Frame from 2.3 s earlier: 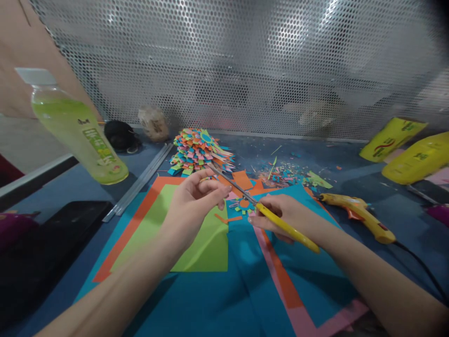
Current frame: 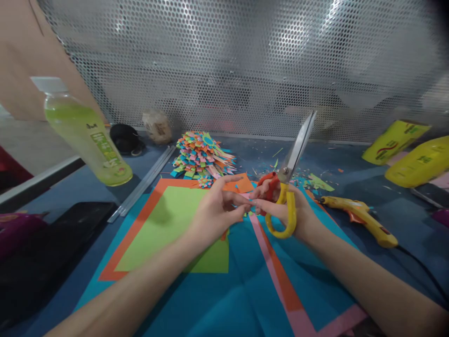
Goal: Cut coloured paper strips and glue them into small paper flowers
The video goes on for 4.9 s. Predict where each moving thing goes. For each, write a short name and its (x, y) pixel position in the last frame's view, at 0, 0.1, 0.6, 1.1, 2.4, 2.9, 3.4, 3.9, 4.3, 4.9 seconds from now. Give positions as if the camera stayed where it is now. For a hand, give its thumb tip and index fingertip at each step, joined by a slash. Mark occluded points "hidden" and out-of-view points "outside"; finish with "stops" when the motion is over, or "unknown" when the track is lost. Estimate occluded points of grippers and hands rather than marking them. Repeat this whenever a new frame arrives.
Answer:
scissors with red and yellow handles: (285, 178) (286, 177) (298, 165) (299, 167) (263, 196) stops
left hand: (249, 207)/(242, 182) (250, 207)/(242, 181) (219, 187)/(212, 177) (209, 202)/(214, 197) (227, 213)/(229, 200) (236, 220)/(248, 205) (216, 213)/(233, 202) (231, 219)/(244, 195) (233, 216)/(250, 197) (230, 216)/(236, 176)
right hand: (250, 201)/(263, 194) (251, 201)/(264, 192) (266, 183)/(279, 177) (275, 173)/(286, 176) (271, 202)/(274, 196) (269, 198)/(271, 195) (246, 222)/(236, 212) (247, 217)/(237, 210) (245, 215)/(236, 209) (241, 217)/(237, 210)

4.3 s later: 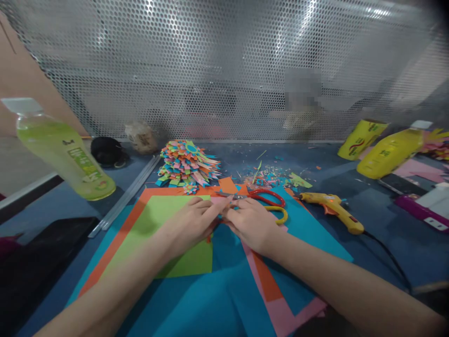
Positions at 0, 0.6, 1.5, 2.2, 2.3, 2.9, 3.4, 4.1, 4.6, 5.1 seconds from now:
short orange paper strip: hidden hidden hidden hidden hidden (216, 227) (218, 224) (222, 222) (223, 207) (218, 203)
left hand: (217, 221)/(232, 201) (215, 221)/(217, 182) (214, 221)/(211, 180) (208, 217)/(212, 180) (208, 217)/(213, 181) (210, 224)/(212, 183) (210, 223)/(212, 181) (224, 227)/(226, 200) (222, 212)/(226, 215) (215, 205)/(220, 205)
right hand: (228, 219)/(220, 214) (225, 221)/(221, 214) (224, 221)/(222, 222) (222, 223)/(215, 216) (223, 228)/(214, 219) (225, 228)/(218, 217) (223, 233)/(213, 217) (229, 217)/(219, 209) (288, 180)/(300, 184) (316, 195)/(328, 196)

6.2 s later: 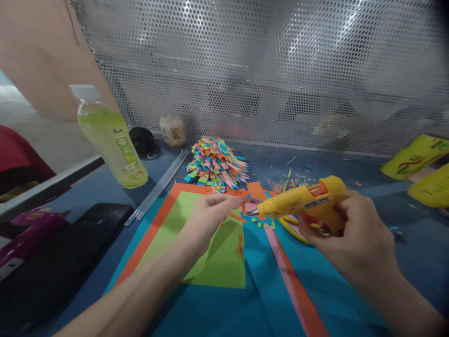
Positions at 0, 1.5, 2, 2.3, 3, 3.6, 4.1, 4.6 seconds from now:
yellow hot glue gun: (309, 198) (306, 201) (305, 201) (305, 201) (304, 201) (300, 198) (331, 185) (347, 197)
right hand: (307, 213)/(331, 215) (303, 218)/(322, 216) (306, 218)/(322, 214) (308, 218)/(327, 218) (308, 215)/(319, 215) (307, 213)/(323, 219) (327, 197)/(343, 194) unknown

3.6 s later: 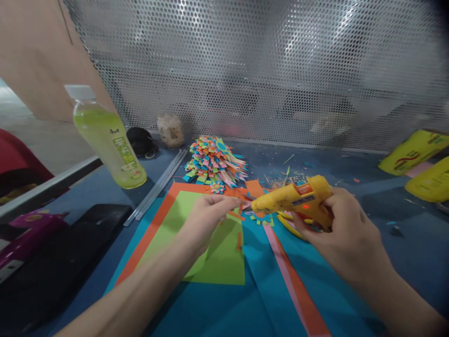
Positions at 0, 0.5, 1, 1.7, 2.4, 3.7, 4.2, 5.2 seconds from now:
yellow hot glue gun: (296, 195) (324, 182) (339, 193) (364, 212) stops
small blue and green paper flower with orange centre: (261, 217) (261, 217) (261, 217) (255, 215) (267, 216) (286, 210) (300, 211) (277, 220)
short orange paper strip: (241, 205) (240, 203) (240, 202) (237, 200) (238, 190) (262, 231) (252, 211) (262, 213)
left hand: (241, 200)/(241, 206) (242, 197)/(239, 206) (243, 195)/(236, 207) (239, 194)/(235, 203) (236, 185)/(233, 188) (266, 221)/(262, 225) (256, 203)/(253, 206) (264, 213)/(261, 211)
right hand: (304, 210)/(319, 215) (324, 194)/(339, 191) unknown

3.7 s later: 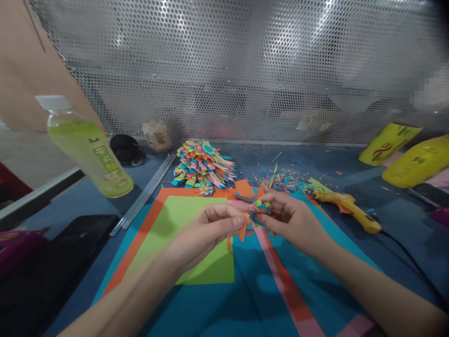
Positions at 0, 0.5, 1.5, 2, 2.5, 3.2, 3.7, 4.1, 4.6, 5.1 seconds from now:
small blue and green paper flower with orange centre: (259, 208) (266, 207) (250, 220) (244, 221) (245, 220) (245, 220) (248, 220) (253, 220) (249, 234) (249, 233)
short orange paper strip: (243, 229) (236, 211) (246, 212) (250, 218) (252, 219) (252, 219) (249, 229) (246, 237) (243, 247) hidden
left hand: (247, 220)/(244, 224) (238, 203)/(237, 206) (247, 212)/(244, 211) (249, 216)/(248, 215) (251, 219)/(248, 220) (252, 220)/(251, 220) (250, 218)/(249, 217) (242, 210)/(246, 214) (251, 235)/(249, 236) (255, 241)/(249, 241)
right hand: (254, 216)/(256, 207) (260, 211)/(268, 207) (254, 234)/(265, 223) (256, 230)/(265, 223) (256, 230)/(266, 223) (255, 231)/(265, 222) (255, 232)/(267, 221) (258, 229)/(266, 222) (273, 246)/(263, 247) (274, 246)/(262, 246)

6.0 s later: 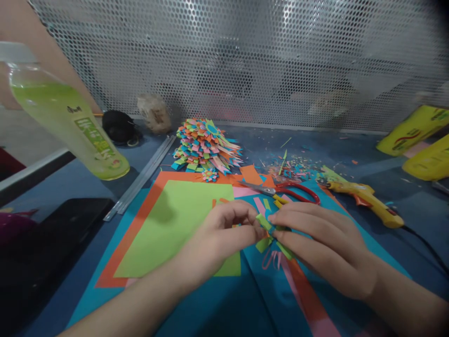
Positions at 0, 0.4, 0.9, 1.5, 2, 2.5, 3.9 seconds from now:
small blue and green paper flower with orange centre: (272, 233) (272, 233) (272, 229) (272, 220) (257, 195) (251, 190) (231, 182)
short orange paper strip: hidden hidden (267, 231) (258, 236) (254, 215) (256, 207) hidden
left hand: (265, 233)/(261, 237) (267, 234)/(259, 236) (268, 232)/(258, 233) (265, 211)/(250, 224) (255, 195)/(243, 202) (250, 190)/(233, 197) (235, 183)/(223, 197)
right hand: (295, 246)/(274, 242) (293, 248)/(275, 244) (286, 238)/(273, 237) (269, 220)/(276, 210) (331, 166)/(358, 166) unknown

